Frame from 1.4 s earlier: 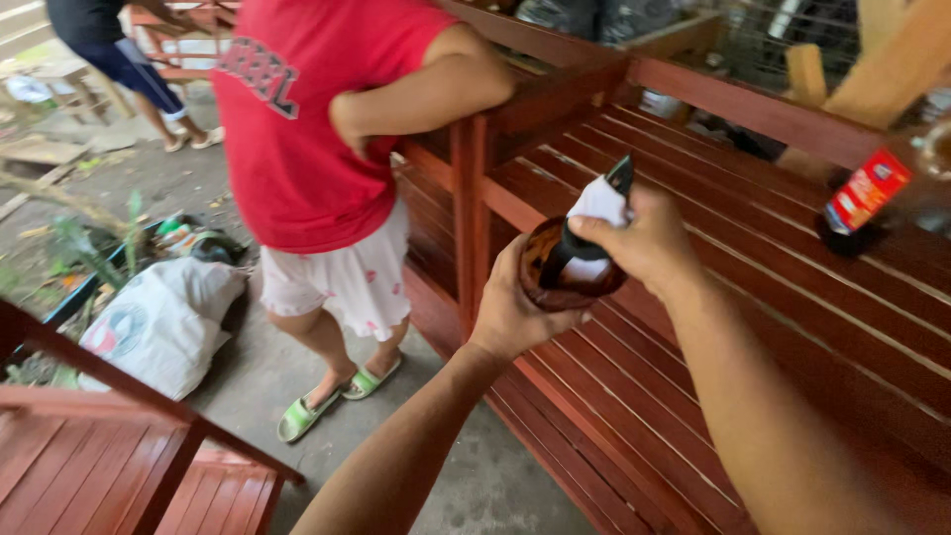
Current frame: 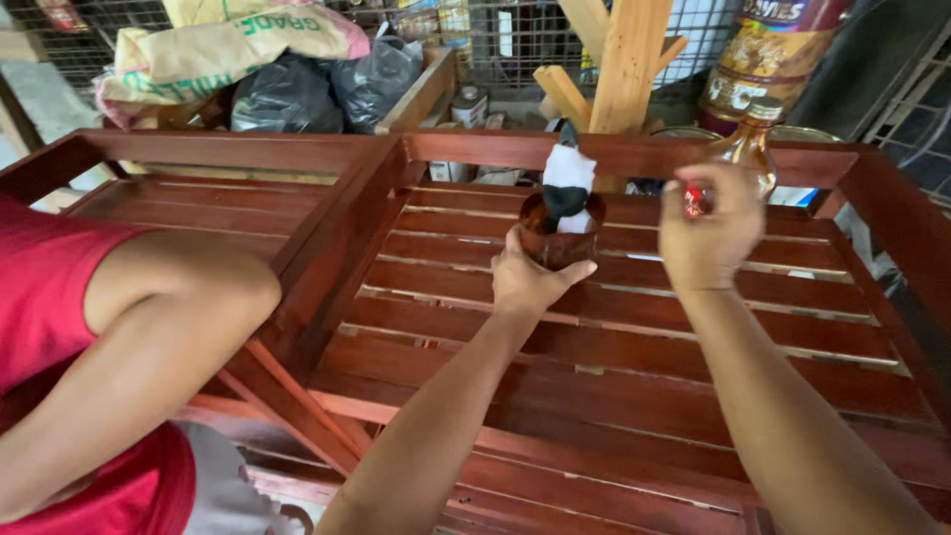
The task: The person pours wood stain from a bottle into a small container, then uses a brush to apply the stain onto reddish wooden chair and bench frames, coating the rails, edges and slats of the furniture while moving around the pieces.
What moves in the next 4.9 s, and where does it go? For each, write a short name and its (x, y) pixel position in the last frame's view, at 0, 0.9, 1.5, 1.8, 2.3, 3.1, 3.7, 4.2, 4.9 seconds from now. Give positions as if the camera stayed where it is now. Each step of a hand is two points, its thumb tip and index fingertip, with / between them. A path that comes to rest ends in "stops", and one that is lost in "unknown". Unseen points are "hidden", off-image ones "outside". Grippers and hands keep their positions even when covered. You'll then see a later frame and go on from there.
small brown stain cup: (559, 238) (590, 236) stops
glass stain bottle with red label: (736, 166) (653, 217) (639, 228) (642, 192) (677, 206) (677, 211) (679, 196) stops
metal bottle cap: (764, 108) (631, 156) (582, 186) (587, 184) (594, 180) hidden hidden hidden hidden
left hand: (592, 267)/(521, 223) (603, 164)/(595, 136) (615, 171)/(575, 189) (607, 155)/(558, 175) (596, 183)/(594, 168) (561, 181)/(546, 181) (563, 189)/(547, 190) (561, 198)/(552, 188) (560, 208)/(559, 189)
right hand: (675, 185)/(685, 180) (645, 240)/(656, 181) (633, 262)/(608, 198) (641, 233)/(637, 177) (663, 239)/(650, 184) (705, 237)/(673, 198) (704, 222)/(667, 194) (698, 211)/(662, 194) (693, 203)/(660, 191)

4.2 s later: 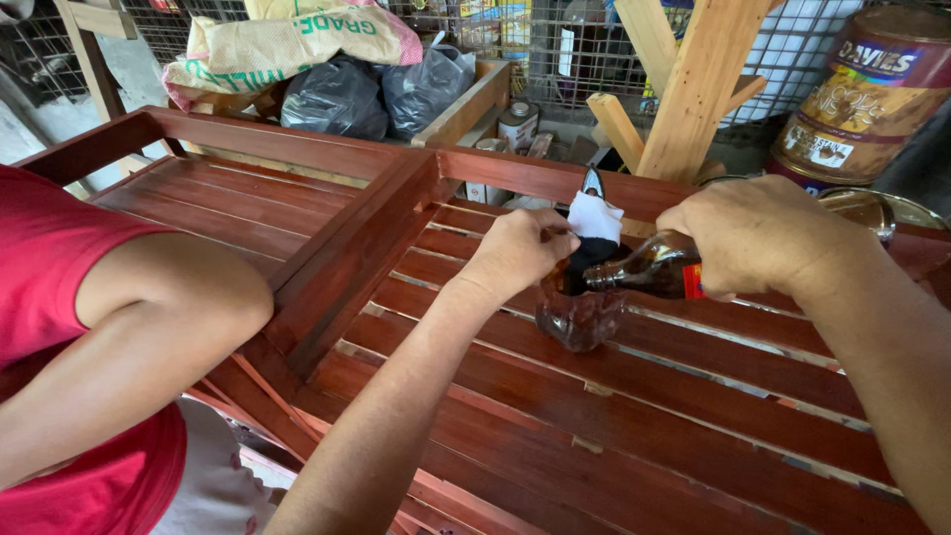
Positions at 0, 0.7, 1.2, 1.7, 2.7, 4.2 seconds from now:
small brown stain cup: (580, 311) (580, 311) (580, 311) (580, 311) (580, 311) (584, 289)
glass stain bottle with red label: (698, 263) (697, 262) (704, 273) (697, 278) (702, 261) (708, 228)
metal bottle cap: hidden hidden (572, 252) (596, 241) (624, 209) (743, 148)
left hand: (574, 244)/(567, 231) (571, 255)/(574, 233) (566, 269)/(573, 240) (593, 256)/(601, 225) (652, 240)/(632, 185) (615, 332)/(514, 243)
right hand: (721, 286)/(684, 259) (716, 277)/(681, 255) (721, 307)/(689, 256) (692, 310)/(682, 249) (689, 301)/(688, 229) (677, 228)/(745, 208)

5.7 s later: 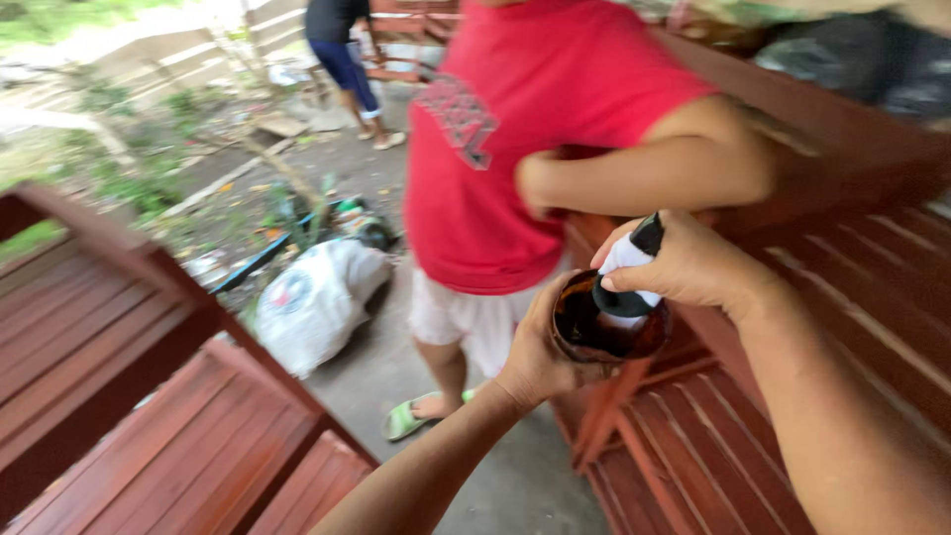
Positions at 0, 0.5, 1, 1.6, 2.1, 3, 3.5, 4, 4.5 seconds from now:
small brown stain cup: (603, 324) (419, 317) (350, 278) (306, 254) (290, 233) (225, 227) (232, 224) (225, 181) (212, 178)
cloth-wrapped black brush: (627, 273) (397, 269) (316, 225) (278, 201) (241, 150) (213, 157) (216, 156) (217, 125) (194, 108)
left hand: (613, 373)/(574, 272) (441, 349)/(384, 295) (391, 299)/(293, 268) (347, 260)/(271, 247) (325, 239)/(256, 228) (269, 224)/(204, 227) (271, 219)/(216, 226) (261, 179)/(198, 183) (245, 180)/(187, 172)
right hand: (610, 286)/(597, 270) (425, 275)/(418, 262) (339, 245)/(338, 230) (320, 242)/(301, 234) (280, 191)/(264, 191) (241, 193)/(222, 190) (247, 192)/(228, 188) (244, 159)/(226, 153) (227, 148)/(210, 140)

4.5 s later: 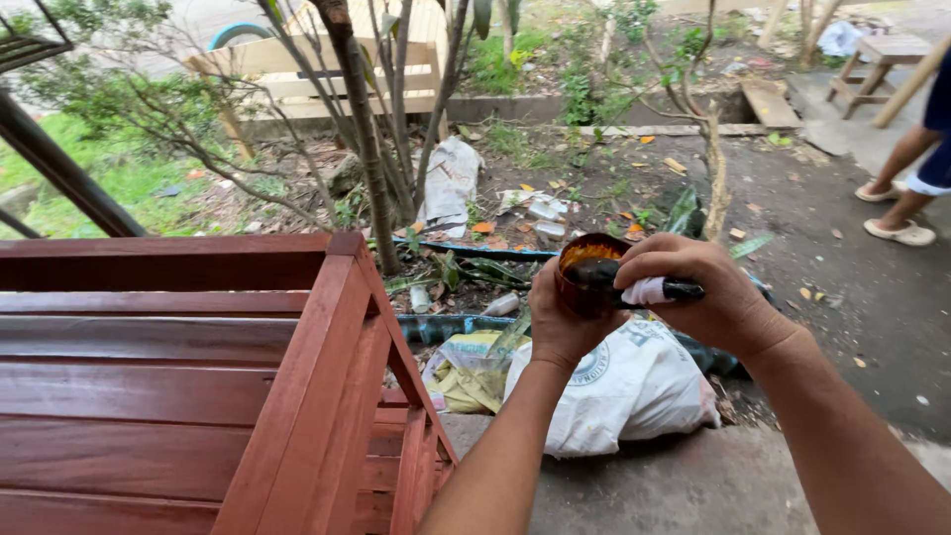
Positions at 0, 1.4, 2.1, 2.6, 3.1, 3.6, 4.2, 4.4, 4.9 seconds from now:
small brown stain cup: (591, 276) (479, 272) (445, 395) (432, 388) (415, 417) (398, 500) outside outside outside
cloth-wrapped black brush: (632, 287) (522, 221) (504, 348) (496, 338) (482, 367) (470, 445) (345, 457) (323, 491) outside
left hand: (627, 312)/(569, 255) (518, 291)/(451, 265) (501, 396)/(421, 388) (489, 391)/(404, 389) (474, 410)/(387, 410) (460, 478)/(353, 499) outside outside outside
right hand: (637, 302)/(623, 282) (529, 229)/(515, 219) (510, 351)/(498, 353) (512, 338)/(497, 341) (504, 369)/(490, 378) (491, 435)/(473, 460) (358, 437)/(331, 440) (354, 471)/(329, 442) outside

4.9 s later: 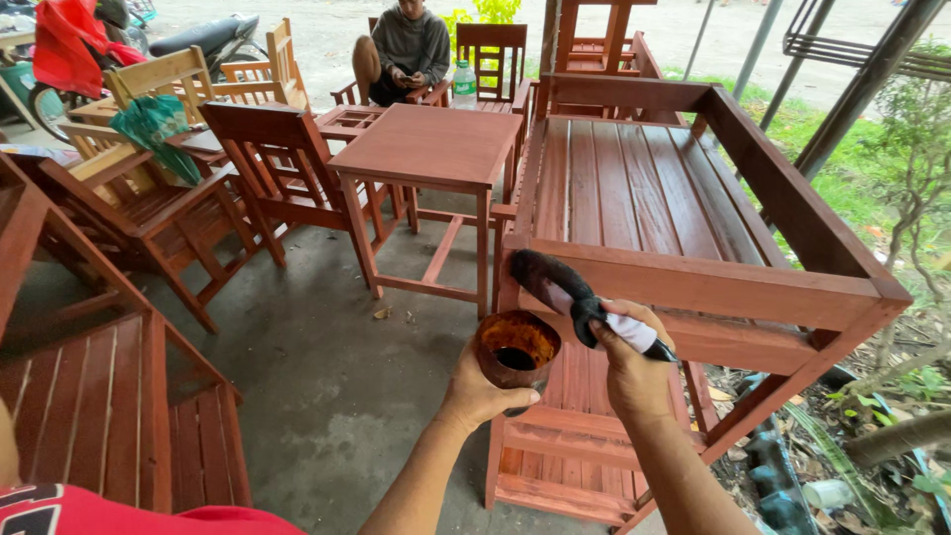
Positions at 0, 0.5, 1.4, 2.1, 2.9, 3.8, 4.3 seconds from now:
small brown stain cup: (516, 354) (539, 349) (558, 361) (466, 359) (515, 355) (508, 363) (481, 369)
cloth-wrapped black brush: (588, 309) (720, 335) (928, 402) (568, 347) (731, 366) (728, 368) (549, 339)
left hand: (542, 391)/(511, 323) (562, 391)/(531, 324) (585, 403)/(548, 334) (507, 383)/(453, 337) (548, 387)/(499, 333) (541, 391)/(490, 338) (517, 400)/(474, 344)
right hand: (596, 327)/(609, 308) (727, 355)/(749, 337) (920, 407)/outside (558, 359)/(568, 351) (734, 376)/(748, 370) (717, 370)/(735, 371) (541, 347)/(552, 340)

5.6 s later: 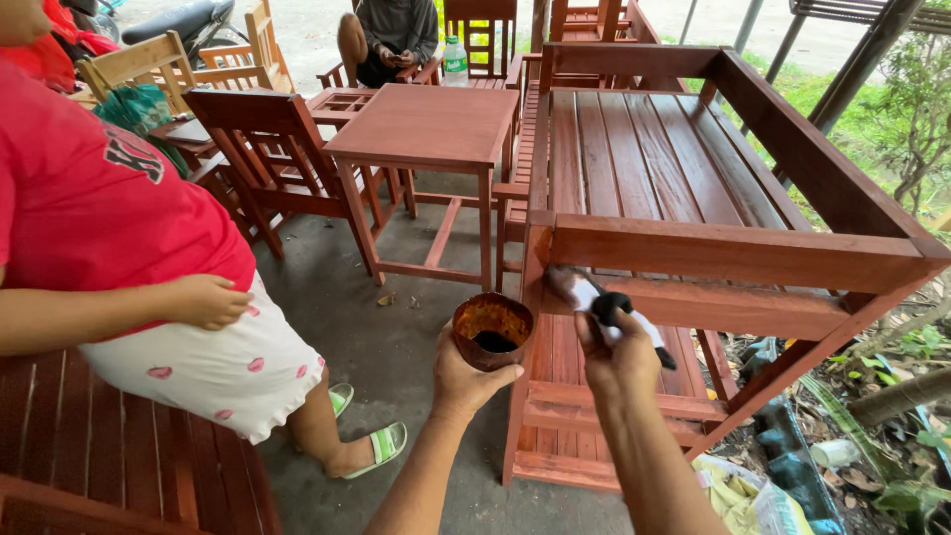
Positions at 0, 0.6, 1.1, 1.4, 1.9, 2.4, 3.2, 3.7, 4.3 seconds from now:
small brown stain cup: (492, 331) (496, 332) (541, 336) (561, 338) (564, 342) (518, 344) (574, 340) (559, 344) (497, 359)
cloth-wrapped black brush: (606, 309) (582, 313) (666, 325) (753, 333) (776, 329) (578, 313) (822, 330) (828, 333) (634, 394)
left hand: (525, 362)/(470, 307) (529, 364)/(471, 306) (573, 370)/(522, 309) (591, 376)/(536, 313) (594, 378)/(543, 314) (556, 378)/(496, 315) (601, 378)/(549, 311) (589, 380)/(536, 318) (532, 388)/(478, 338)
right hand: (617, 308)/(616, 302) (587, 327)/(577, 319) (675, 341)/(663, 335) (759, 354)/(749, 343) (779, 351)/(766, 334) (576, 330)/(568, 324) (808, 343)/(804, 336) (821, 344)/(819, 336) (650, 389)/(644, 383)

